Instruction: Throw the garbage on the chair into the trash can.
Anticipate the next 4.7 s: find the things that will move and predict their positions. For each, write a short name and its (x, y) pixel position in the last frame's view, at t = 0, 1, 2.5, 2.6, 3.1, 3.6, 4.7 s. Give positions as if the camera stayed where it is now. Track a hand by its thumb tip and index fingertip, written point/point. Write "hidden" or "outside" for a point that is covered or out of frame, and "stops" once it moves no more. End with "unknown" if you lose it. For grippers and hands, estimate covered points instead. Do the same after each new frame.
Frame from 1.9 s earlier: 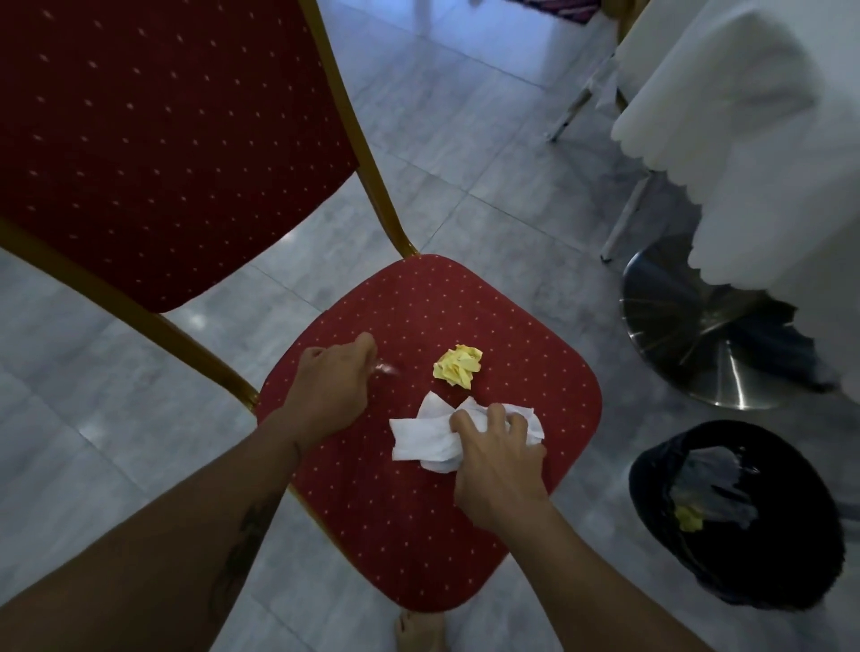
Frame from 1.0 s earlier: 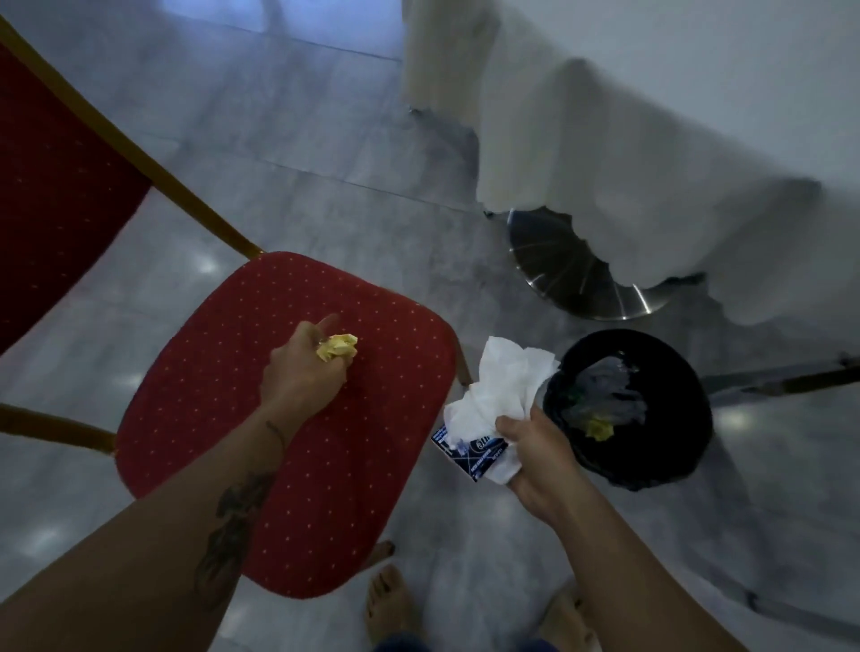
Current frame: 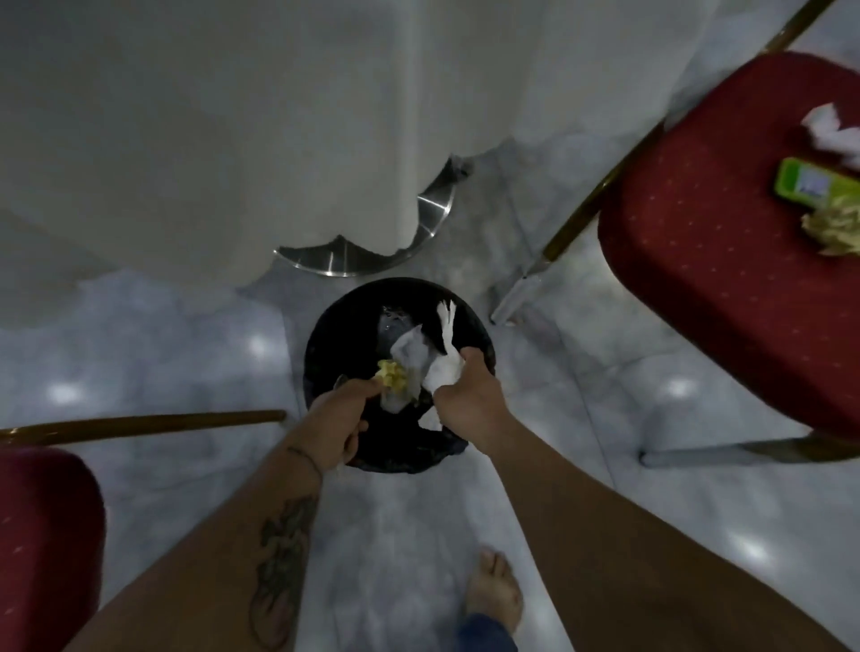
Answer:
white tissue with blue wrapper: (443, 366) (421, 376) stops
green packet with crumpled yellow paper: (825, 202) (825, 202) (770, 225) (763, 227) (707, 260) (517, 341) (382, 386)
twisted white tissue: (833, 134) (833, 134) (833, 134) (833, 134) (796, 161) (701, 279) (415, 345)
left hand: (381, 379)/(375, 396) (375, 397)/(377, 397) outside outside (812, 247)/(777, 200) (611, 338)/(575, 326) (335, 408)/(340, 414)
right hand: (440, 386)/(463, 348) (469, 412)/(474, 384) outside outside (859, 203)/outside (799, 300)/(743, 267) (436, 381)/(429, 364)

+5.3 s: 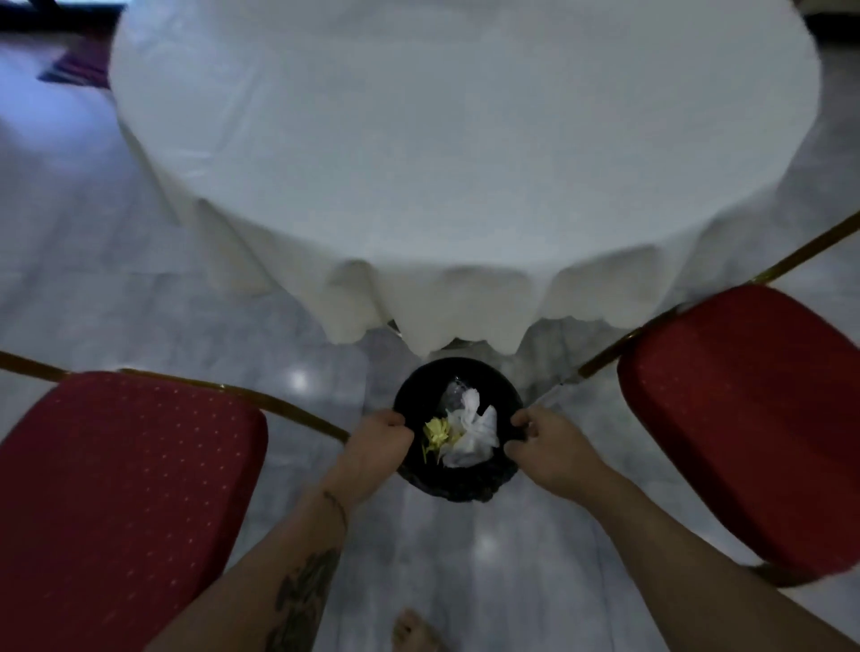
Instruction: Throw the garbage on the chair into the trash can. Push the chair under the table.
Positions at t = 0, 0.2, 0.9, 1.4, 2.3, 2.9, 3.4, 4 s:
red chair with gold frame: (121, 497) (121, 497) (121, 497) (121, 497) outside outside outside outside
left hand: (403, 435)/(406, 436) (386, 450)/(396, 451) unknown

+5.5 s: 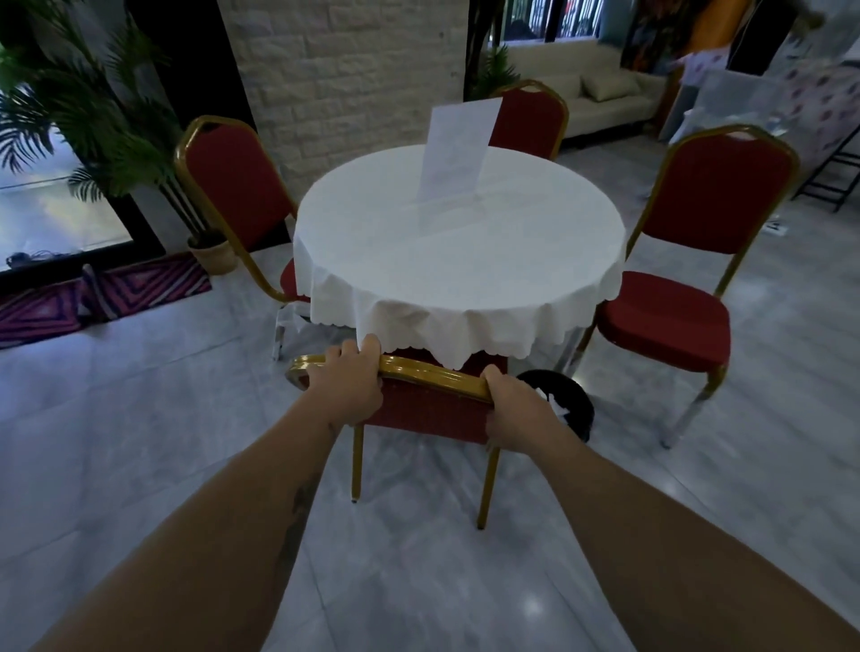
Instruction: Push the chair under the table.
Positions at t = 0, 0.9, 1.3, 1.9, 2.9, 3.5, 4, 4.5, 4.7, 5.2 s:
red chair with gold frame: (427, 407) (578, 339) stops
red chair with gold frame: (675, 307) (675, 307) (675, 307) (675, 307) (639, 254) (647, 288) (657, 286) (653, 278) (651, 279) (641, 291)
left hand: (378, 381)/(371, 358) (763, 286)/(749, 280) (858, 213)/(845, 211) (850, 153)/(839, 148) (802, 143)/(751, 141) (796, 150)/(757, 140) (829, 154)/(787, 145) outside/(835, 162) outside/(858, 196) outside
right hand: (489, 421)/(486, 396) (857, 327)/(849, 295) outside outside (820, 120)/(804, 108) (781, 125)/(763, 118) (797, 131)/(791, 125) (837, 152)/(826, 149) (844, 161)/(841, 158) (837, 178)/(837, 169)

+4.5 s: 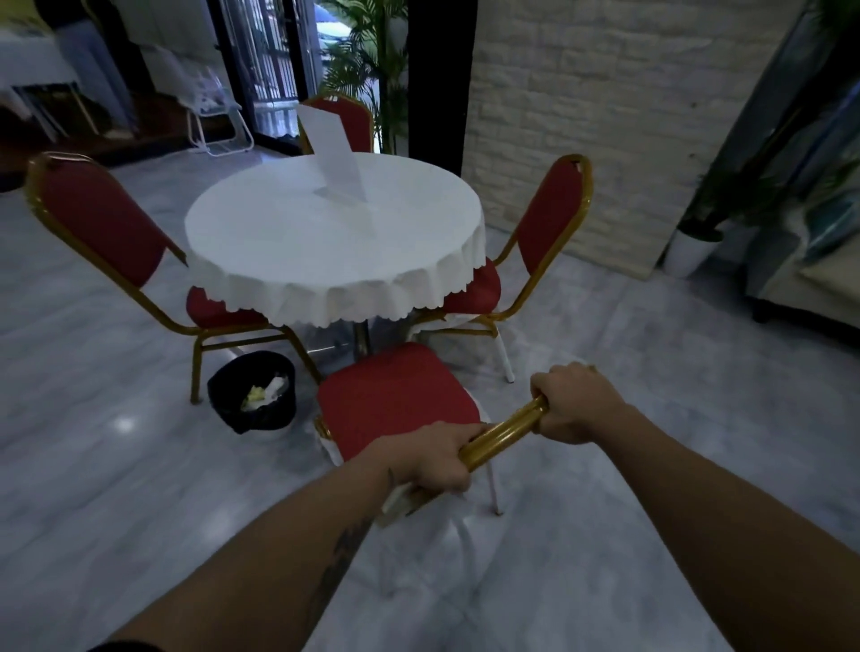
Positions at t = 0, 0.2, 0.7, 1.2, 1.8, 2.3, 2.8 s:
red chair with gold frame: (417, 414) (408, 408) (379, 400) (376, 401) (367, 392) (363, 387) (355, 391)
left hand: (470, 486)/(500, 426) (374, 480)/(393, 462) (303, 455)/(311, 441) (292, 409)/(307, 397) (288, 372)/(301, 360) (278, 365)/(287, 356) (276, 367)/(278, 355)
right hand: (531, 422)/(539, 408) (487, 424)/(487, 414) (428, 419)/(424, 399) (417, 372)/(409, 355) (400, 347)/(393, 325) (389, 342)/(383, 322) (389, 348)/(388, 325)

